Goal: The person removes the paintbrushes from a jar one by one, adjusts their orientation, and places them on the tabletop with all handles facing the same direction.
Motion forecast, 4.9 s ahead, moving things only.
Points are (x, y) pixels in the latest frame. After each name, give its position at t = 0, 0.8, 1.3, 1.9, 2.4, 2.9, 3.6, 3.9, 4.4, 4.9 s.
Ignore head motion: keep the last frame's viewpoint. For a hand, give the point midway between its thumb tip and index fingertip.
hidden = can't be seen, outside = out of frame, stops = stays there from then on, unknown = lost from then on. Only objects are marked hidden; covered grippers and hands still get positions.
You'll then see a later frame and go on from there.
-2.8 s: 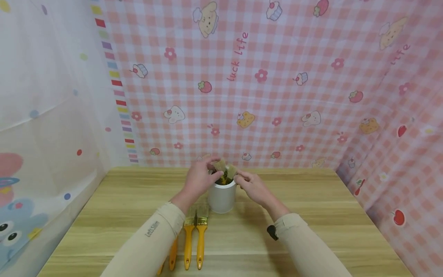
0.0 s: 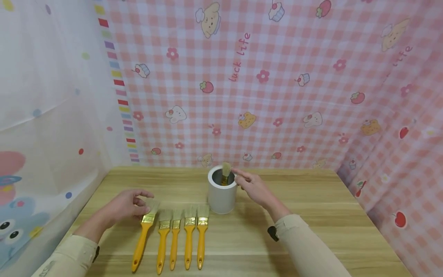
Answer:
left hand: (155, 201) (150, 212) (151, 211) (152, 211) (153, 206) (159, 190) (217, 163) (223, 163) (229, 170) (231, 170)

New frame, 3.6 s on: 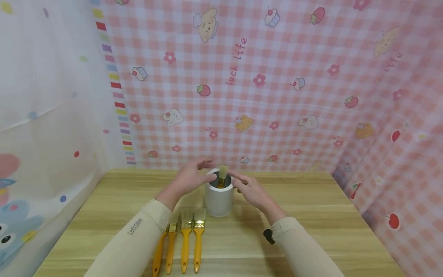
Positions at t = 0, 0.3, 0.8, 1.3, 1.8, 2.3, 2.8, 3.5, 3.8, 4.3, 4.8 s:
narrow paintbrush with yellow handle: (221, 179) (221, 179) (221, 179) (229, 175) (224, 174) (222, 173) (216, 170) (182, 154) (157, 190) (124, 238) (125, 243)
left hand: (214, 165) (220, 165) (226, 172) (228, 173) (226, 166) (223, 159) (214, 149) (175, 131) (159, 162) (137, 205) (140, 211)

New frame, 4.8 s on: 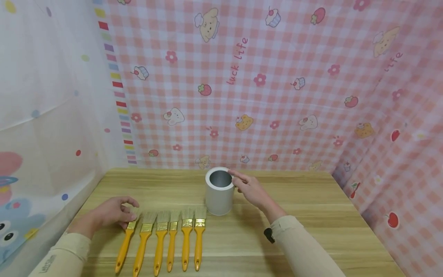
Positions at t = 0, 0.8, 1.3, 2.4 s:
left hand: (141, 209) (143, 212) (143, 213) (141, 199)

